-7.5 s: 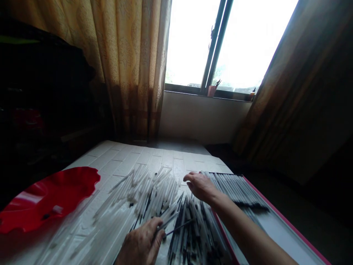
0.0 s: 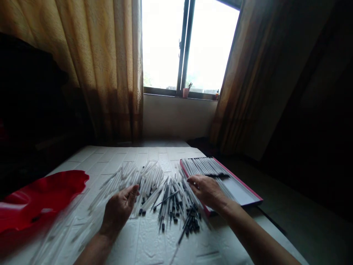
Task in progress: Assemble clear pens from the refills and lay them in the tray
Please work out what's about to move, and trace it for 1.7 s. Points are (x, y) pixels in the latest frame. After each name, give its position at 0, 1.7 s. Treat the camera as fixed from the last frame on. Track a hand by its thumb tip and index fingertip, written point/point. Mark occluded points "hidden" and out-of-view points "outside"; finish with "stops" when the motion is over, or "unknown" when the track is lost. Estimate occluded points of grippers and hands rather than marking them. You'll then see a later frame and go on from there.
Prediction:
left hand: (138, 187)/(138, 198) (73, 225)/(77, 216)

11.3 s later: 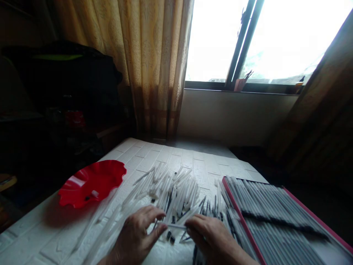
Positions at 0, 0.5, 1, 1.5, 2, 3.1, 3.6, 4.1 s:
clear pen with black refill: (176, 227) (188, 204) (184, 211) (177, 219) (173, 226) (169, 237) (170, 238) (169, 240)
small clear pen cap: hidden hidden (156, 203) (159, 212) (153, 208) (160, 235) hidden hidden
left hand: (163, 223)/(165, 218) (144, 195)/(144, 195) (155, 203)/(156, 203) (159, 214)/(162, 210) (153, 202)/(154, 202) (160, 228)/(154, 247) (163, 231)/(152, 249) (163, 231)/(153, 249)
right hand: (189, 229)/(185, 235) (199, 215)/(189, 206) (193, 220)/(184, 213) (187, 226)/(178, 222) (184, 235)/(174, 231) (182, 241)/(179, 242) unknown

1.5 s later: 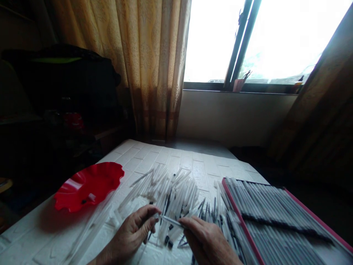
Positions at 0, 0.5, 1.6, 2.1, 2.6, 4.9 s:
clear pen with black refill: (175, 222) (171, 230) (167, 241) (167, 242) (166, 245) hidden
small clear pen cap: (157, 216) (150, 211) (157, 240) hidden hidden hidden
left hand: (156, 218)/(159, 213) (150, 205)/(151, 205) (157, 232)/(151, 253) (160, 235)/(149, 255) (160, 236)/(149, 254) (145, 211)/(140, 224)
right hand: (185, 230)/(176, 226) (182, 239)/(172, 236) (180, 246)/(177, 246) unknown

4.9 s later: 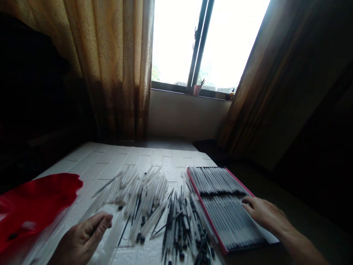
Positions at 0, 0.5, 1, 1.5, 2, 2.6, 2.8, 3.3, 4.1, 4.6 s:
clear pen barrel: hidden hidden hidden (155, 210) (157, 217) (155, 216) (153, 217) (150, 221) (157, 220) (161, 216)
thin black pen refill: (125, 230) (125, 230) (125, 230) (125, 230) (126, 225) (131, 221) (130, 220) (128, 222) hidden hidden
left hand: (112, 218)/(107, 234) (109, 218)/(106, 232) (108, 217)/(103, 236) (117, 245)/(123, 236) (109, 236)/(113, 241) (113, 229)/(116, 232) (112, 227)/(116, 226) (101, 232)/(113, 222) (134, 223)/(142, 211) (139, 236)/(146, 236)
right hand: (244, 202)/(240, 203) (160, 225)/(160, 232) (153, 226)/(149, 229) (158, 209)/(155, 207) (157, 212)/(156, 212) (157, 219)/(148, 213) (155, 220)/(146, 215) (150, 225)/(142, 219) (158, 215)/(153, 210) (161, 213)/(158, 199)

